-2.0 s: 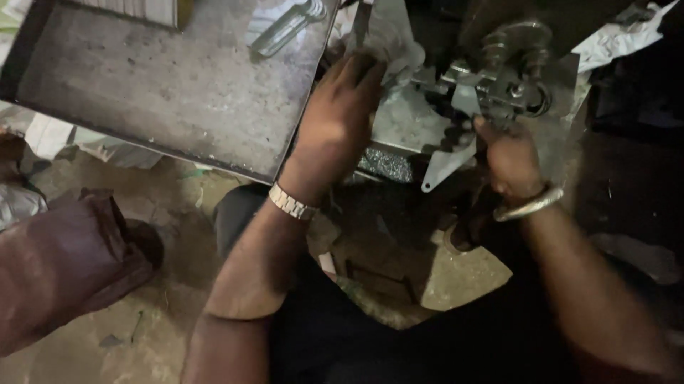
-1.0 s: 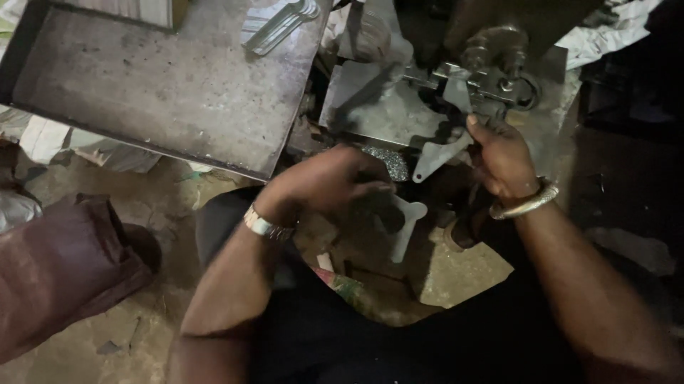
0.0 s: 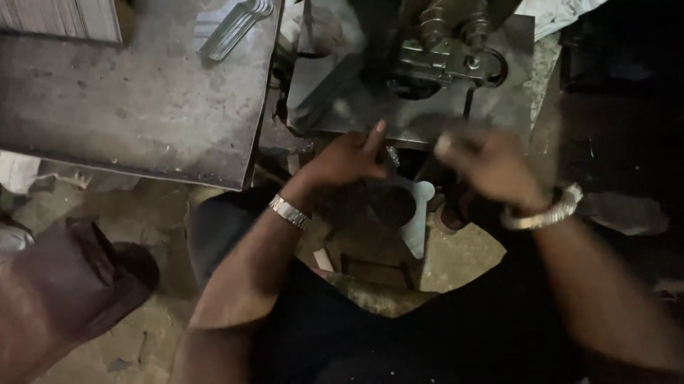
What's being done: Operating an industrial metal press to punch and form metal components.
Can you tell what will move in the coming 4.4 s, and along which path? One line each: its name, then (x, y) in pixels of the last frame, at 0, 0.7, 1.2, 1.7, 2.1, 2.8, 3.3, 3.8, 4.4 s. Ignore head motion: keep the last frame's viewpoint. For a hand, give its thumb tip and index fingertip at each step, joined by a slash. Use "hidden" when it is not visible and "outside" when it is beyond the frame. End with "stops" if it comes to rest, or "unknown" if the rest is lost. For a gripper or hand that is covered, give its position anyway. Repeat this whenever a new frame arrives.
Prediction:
flat notched metal plate: (415, 208) (415, 130) (421, 120) (420, 123) (420, 140) (417, 122) (418, 137) (507, 128) (519, 84)
flat notched metal plate: hidden hidden hidden hidden hidden (320, 21) (377, 112) (425, 116) (431, 117)
left hand: (386, 152)/(376, 146) (368, 162)/(358, 129) (372, 131)/(363, 136) (392, 170)/(395, 159) (376, 149)/(385, 156) (311, 90)/(318, 52) (360, 164)/(375, 131) (407, 169)/(414, 140) (404, 170)/(416, 146)
right hand: (448, 140)/(451, 124) (431, 111)/(431, 126) (435, 98)/(432, 109) (444, 126)/(437, 104) (441, 156)/(435, 144) (431, 103)/(424, 125) (439, 108)/(431, 122) (532, 110)/(537, 121) (523, 67)/(543, 58)

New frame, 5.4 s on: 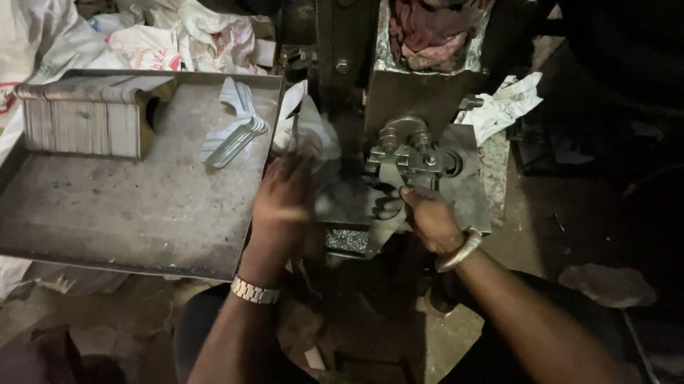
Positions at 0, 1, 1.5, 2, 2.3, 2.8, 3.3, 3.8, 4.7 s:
flat notched metal plate: (395, 205) (401, 202) (428, 222) (463, 212) (462, 172) (461, 179) (461, 179) (461, 179) hidden
flat notched metal plate: (318, 139) (320, 136) (337, 188) (402, 207) (401, 196) (400, 201) (394, 220) (394, 207) (445, 223)
flat notched metal plate: hidden hidden hidden hidden hidden hidden hidden (304, 140) (395, 208)
left hand: (312, 185)/(309, 158) (312, 193)/(323, 164) (319, 217)/(322, 182) (384, 264)/(390, 233) (377, 245)/(386, 223) (384, 246)/(392, 216) (388, 247)/(385, 218) (304, 186)/(303, 158) (383, 246)/(393, 222)
right hand: (407, 191)/(401, 204) (409, 189)/(400, 208) (436, 207)/(430, 212) (485, 190)/(484, 191) (478, 171)/(483, 173) (470, 165)/(483, 162) (408, 243)/(400, 221) (398, 189)/(398, 207) (457, 213)/(457, 213)

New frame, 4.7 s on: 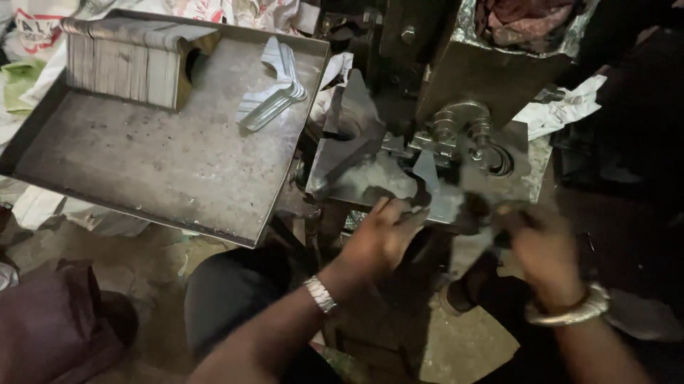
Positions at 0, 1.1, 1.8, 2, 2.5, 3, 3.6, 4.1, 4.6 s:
flat notched metal plate: (481, 219) (513, 171) (513, 171) (513, 171) (513, 171) hidden hidden hidden hidden
flat notched metal plate: (436, 194) (430, 186) (422, 190) (423, 188) (443, 217) (514, 172) (510, 165) stops
flat notched metal plate: hidden hidden (353, 105) (355, 105) (431, 188) (435, 183) (433, 183) (435, 210) (433, 194)
left hand: (413, 232)/(429, 209) (425, 237)/(431, 210) (344, 157)/(349, 126) (345, 156)/(354, 126) (400, 237)/(424, 213) (420, 225)/(426, 201) (417, 225)/(426, 198) (374, 182)/(372, 146) (348, 149)/(356, 125)
right hand: (498, 209)/(496, 209) (438, 223)/(431, 193) (439, 172)/(434, 194) (441, 173)/(436, 195) (462, 195)/(461, 208) (533, 164)/(536, 166) (460, 205)/(452, 174) (446, 212)/(445, 213) (447, 175)/(441, 190)

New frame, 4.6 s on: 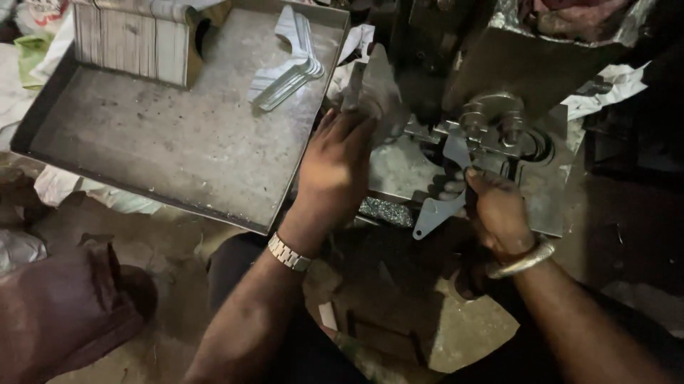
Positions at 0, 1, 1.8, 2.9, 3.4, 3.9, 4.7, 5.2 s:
flat notched metal plate: (454, 190) (543, 169) (550, 163) (550, 163) hidden hidden hidden hidden
flat notched metal plate: (383, 94) (456, 181) (461, 174) (451, 191) (528, 200) (533, 169) (543, 163) (543, 163)
flat notched metal plate: hidden hidden hidden (395, 130) (458, 178) (460, 180) (449, 206) (445, 190)
left hand: (363, 144)/(372, 116) (433, 223)/(442, 202) (442, 232)/(453, 207) (378, 174)/(391, 150) (435, 225)/(446, 202) (441, 225)/(449, 198) (395, 193)/(394, 158) (359, 148)/(364, 120)
right hand: (470, 167)/(462, 184) (577, 157)/(580, 155) (457, 223)/(450, 189) (467, 168)/(451, 179) (551, 187)/(554, 186) (554, 144)/(565, 138) (466, 219)/(461, 218) (464, 166)/(448, 186)

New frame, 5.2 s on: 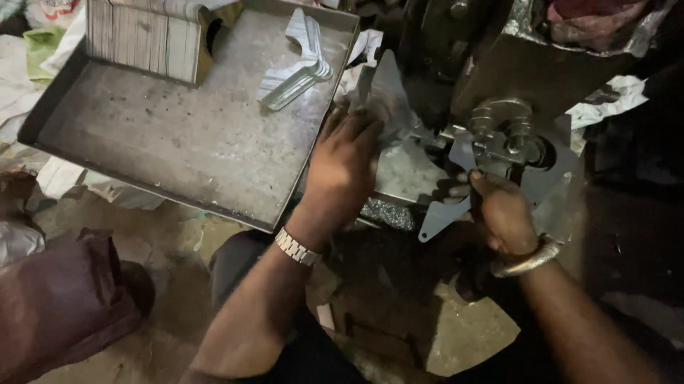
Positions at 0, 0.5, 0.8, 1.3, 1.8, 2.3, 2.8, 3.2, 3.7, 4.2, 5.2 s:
flat notched metal plate: (457, 194) (462, 216) (536, 205) (567, 172) (567, 172) (567, 172) (567, 172) (567, 172) (567, 172) hidden hidden
flat notched metal plate: (390, 98) (457, 185) (470, 185) (470, 180) (476, 172) (484, 219) (462, 194) (462, 201) (496, 235) (573, 179) (580, 168)
flat notched metal plate: hidden hidden hidden hidden hidden hidden (398, 99) (397, 105) (468, 196) (475, 191) (475, 170)
left hand: (375, 148)/(382, 121) (410, 225)/(422, 208) (436, 228)/(455, 199) (438, 229)/(458, 196) (449, 237)/(470, 209) (397, 172)/(407, 125) (375, 155)/(390, 121) (377, 162)/(385, 125) (430, 227)/(440, 213) (454, 228)/(472, 201) (462, 225)/(475, 202)
right hand: (478, 171)/(460, 190) (485, 191)/(482, 207) (563, 200)/(562, 196) (562, 154)/(590, 153) (485, 228)/(470, 190) (496, 198)/(482, 206) (481, 172)/(462, 185) (481, 179)/(466, 188) (522, 202)/(515, 210) (600, 165)/(600, 162) (480, 217)/(481, 181)

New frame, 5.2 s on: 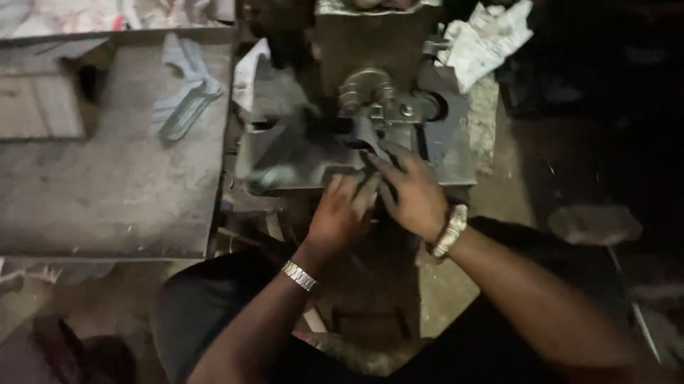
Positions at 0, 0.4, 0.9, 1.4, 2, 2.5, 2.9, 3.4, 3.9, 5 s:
flat notched metal plate: (370, 147) (372, 182) (366, 180) (371, 177) (440, 127) (431, 123) (431, 123) (431, 123) (431, 123) hidden
flat notched metal plate: hidden hidden (306, 108) (347, 174) (356, 155) (357, 162) (348, 187) (352, 172) (351, 169) (457, 137)
flat notched metal plate: hidden hidden hidden hidden hidden hidden hidden (249, 96) (243, 94) (377, 162)
left hand: (371, 201)/(375, 177) (311, 177)/(300, 143) (285, 152)/(289, 124) (342, 207)/(345, 186) (353, 198)/(354, 174) (350, 203)/(350, 176) (332, 215)/(327, 172) (246, 150)/(240, 118) (243, 144)/(243, 118) (352, 208)/(364, 183)
right hand: (384, 189)/(374, 157) (383, 187)/(376, 190) (381, 154)/(372, 162) (385, 160)/(384, 169) (449, 106)/(457, 106) (396, 155)/(393, 133) (365, 206)/(358, 191) (361, 147)/(358, 163) (357, 143)/(348, 158) (474, 119)/(477, 116)

